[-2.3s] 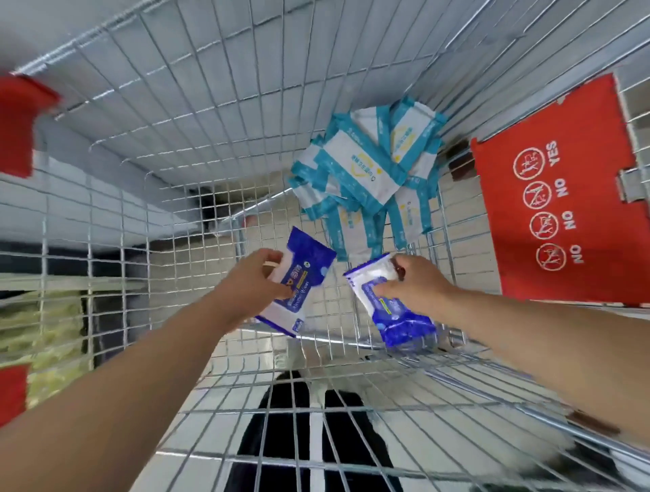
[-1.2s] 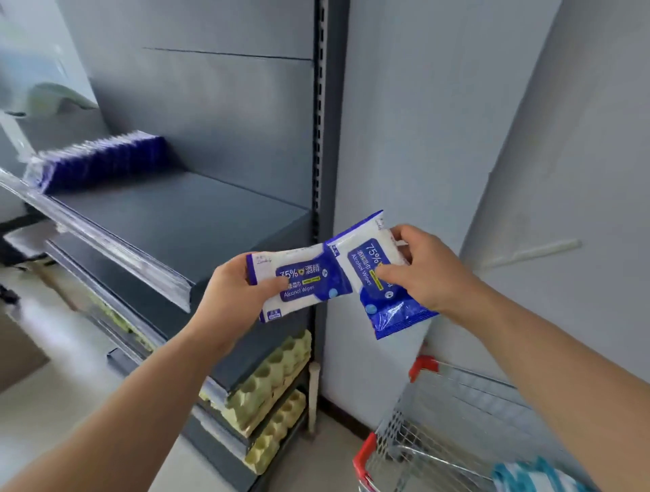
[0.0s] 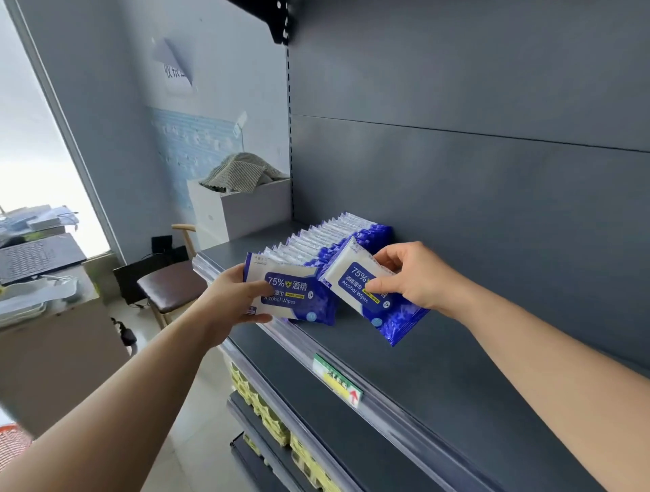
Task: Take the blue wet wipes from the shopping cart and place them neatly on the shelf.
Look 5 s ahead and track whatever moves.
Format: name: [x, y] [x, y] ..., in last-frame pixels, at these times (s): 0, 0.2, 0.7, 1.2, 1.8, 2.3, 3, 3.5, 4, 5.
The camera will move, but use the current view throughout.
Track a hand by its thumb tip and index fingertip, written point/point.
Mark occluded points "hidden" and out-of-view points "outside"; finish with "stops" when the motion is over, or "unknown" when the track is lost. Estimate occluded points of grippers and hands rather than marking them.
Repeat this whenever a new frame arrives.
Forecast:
blue alcohol wipes pack: [289, 289] [273, 284] [279, 279] hidden hidden hidden hidden hidden [309, 284] hidden
blue alcohol wipes pack: [372, 290] [335, 275] [290, 274] [260, 280] [268, 284] stops
left hand: [277, 285]/[273, 271] [257, 274]/[259, 264] [269, 274]/[261, 265] [258, 279]/[249, 278] [261, 281]/[263, 264] [265, 268]/[273, 264] [272, 245]/[278, 252] [294, 243]/[297, 247] [316, 222]/[322, 227] [244, 270]/[268, 252]
right hand: [367, 290]/[365, 272] [335, 275]/[334, 261] [294, 277]/[298, 265] [260, 278]/[278, 257] [277, 293]/[306, 257] [278, 286]/[326, 253] [281, 276]/[333, 259] [272, 277]/[337, 252] [338, 233]/[363, 238] [263, 286]/[310, 247]

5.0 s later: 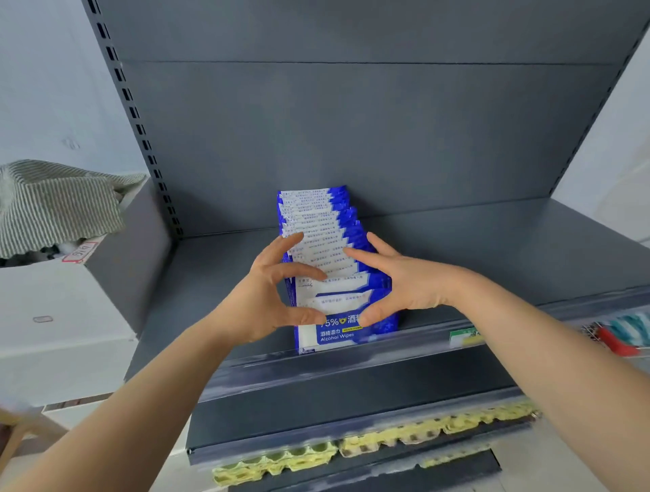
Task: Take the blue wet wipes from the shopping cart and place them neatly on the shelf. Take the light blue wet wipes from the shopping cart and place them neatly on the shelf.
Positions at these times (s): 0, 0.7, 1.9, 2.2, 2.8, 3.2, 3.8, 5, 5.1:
light blue wet wipes packs: hidden hidden [624, 305] [624, 305] [624, 305] [624, 305] [624, 304] [607, 303] [608, 303]
light blue wet wipes packs: hidden hidden hidden hidden [636, 294] [636, 294] [636, 294] [631, 305] [630, 306]
left hand: [325, 324]/[329, 280] [322, 304]/[318, 272] outside outside outside [643, 282]/[632, 278] [621, 303]/[609, 301] [607, 303]/[595, 300] [607, 304]/[595, 300]
right hand: [358, 322]/[344, 244] [351, 306]/[354, 241] outside outside outside outside [647, 297]/[639, 293] [633, 305]/[634, 294] [633, 305]/[637, 297]

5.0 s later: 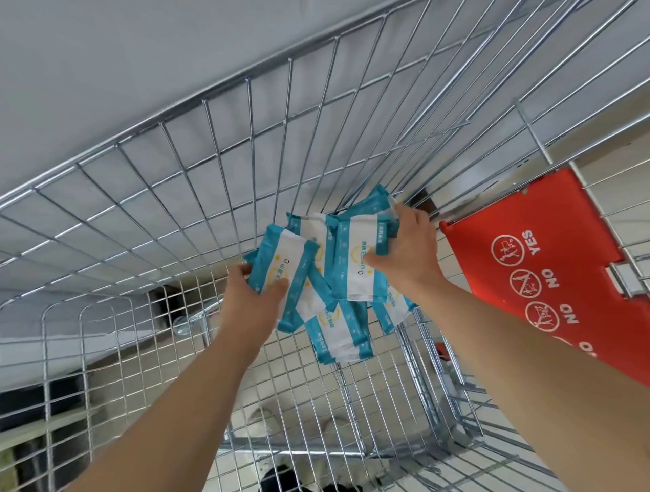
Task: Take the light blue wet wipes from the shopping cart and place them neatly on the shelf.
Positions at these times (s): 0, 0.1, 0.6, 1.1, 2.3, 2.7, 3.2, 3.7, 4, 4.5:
light blue wet wipes packs: [361, 256] [360, 257] [376, 263] hidden hidden hidden hidden hidden hidden hidden
left hand: [284, 275]/[262, 263] [285, 277]/[261, 263] [261, 277]/[253, 262] unknown
right hand: [366, 256]/[384, 216] [367, 253]/[390, 222] [388, 254]/[398, 238] unknown

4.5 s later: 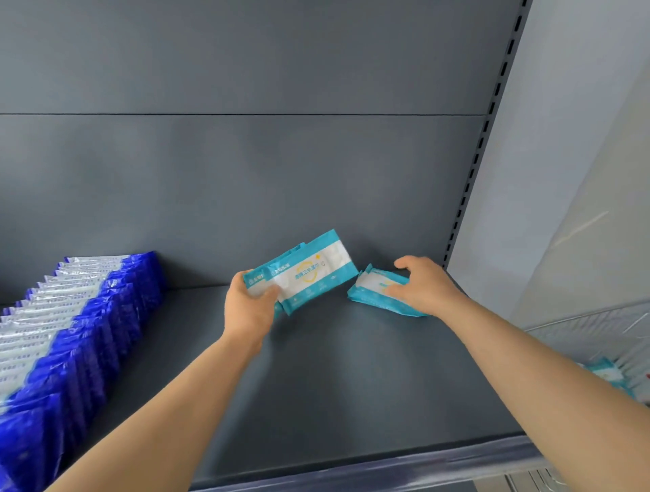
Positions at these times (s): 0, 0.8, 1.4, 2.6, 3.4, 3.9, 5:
light blue wet wipes packs: [303, 273] [279, 277] [283, 268] [277, 265] [277, 253] [277, 252] hidden
light blue wet wipes packs: [387, 291] [351, 259] [289, 272] [318, 248] [285, 280] [274, 275] hidden
left hand: [273, 287]/[265, 274] [246, 280]/[241, 265] [282, 287]/[267, 264] [263, 282]/[244, 260] [267, 287]/[249, 272] [256, 283]/[256, 273] [649, 336]/[613, 311]
right hand: [388, 289]/[393, 267] [353, 262]/[354, 260] [301, 273]/[304, 254] [326, 251]/[322, 231] [309, 290]/[320, 272] [292, 290]/[315, 271] outside

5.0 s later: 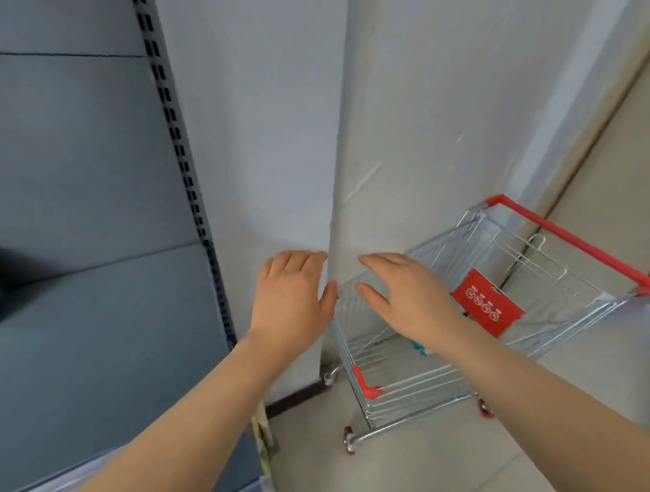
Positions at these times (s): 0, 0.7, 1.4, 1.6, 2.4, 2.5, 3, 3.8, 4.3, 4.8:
light blue wet wipes packs: hidden [442, 280] [416, 306] [412, 310] [408, 313] [408, 315] [411, 312] [413, 274] [363, 284] outside
light blue wet wipes packs: hidden [444, 325] [444, 325] [444, 325] [427, 311] [427, 312] [434, 309] [437, 260] [382, 242] [121, 306]
left hand: [331, 284]/[319, 264] [434, 274]/[426, 265] [416, 306]/[404, 302] [415, 312]/[398, 305] [408, 312]/[407, 313] [409, 314]/[405, 312] [410, 312]/[403, 306] [407, 274]/[400, 263] [346, 285]/[329, 264] outside
right hand: [358, 283]/[360, 257] [477, 274]/[475, 269] [444, 308]/[443, 304] [443, 322]/[444, 315] [427, 304]/[428, 301] [426, 303]/[425, 299] [435, 302]/[439, 302] [443, 250]/[446, 249] [396, 229]/[398, 225] [111, 290]/[132, 288]

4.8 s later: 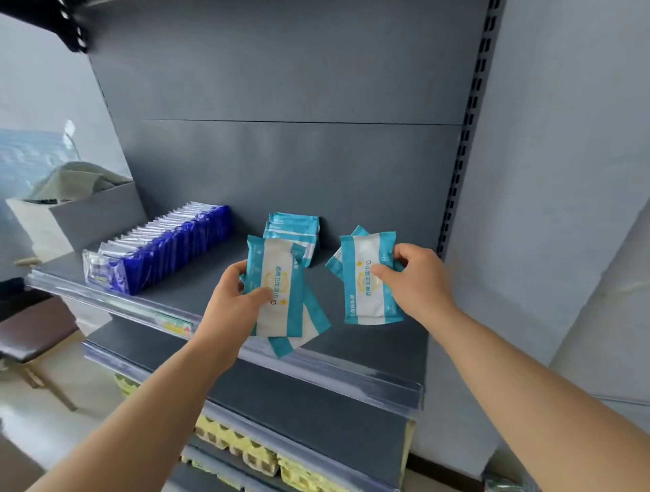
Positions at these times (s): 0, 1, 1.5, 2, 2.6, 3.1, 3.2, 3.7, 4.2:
light blue wet wipes packs: [277, 289] [274, 237] [267, 242] [268, 253] [276, 248] [279, 237] [278, 237] [270, 236] [274, 232]
light blue wet wipes packs: [370, 278] [351, 289] [351, 289] [355, 283] [359, 271] [340, 259] [336, 258] [327, 254] [325, 258]
left hand: [269, 285]/[262, 262] [263, 226]/[269, 229] [259, 230]/[256, 228] [258, 237]/[254, 232] [260, 232]/[251, 234] [262, 243]/[257, 236] [262, 243]/[258, 231] [273, 253]/[273, 245] [272, 244]/[274, 243]
right hand: [373, 264]/[383, 269] [300, 238]/[312, 245] [293, 231]/[285, 231] [326, 273]/[345, 265] [338, 257]/[340, 253] [326, 246]/[329, 243] [323, 246]/[326, 243] [315, 246]/[319, 243] [313, 244]/[314, 240]

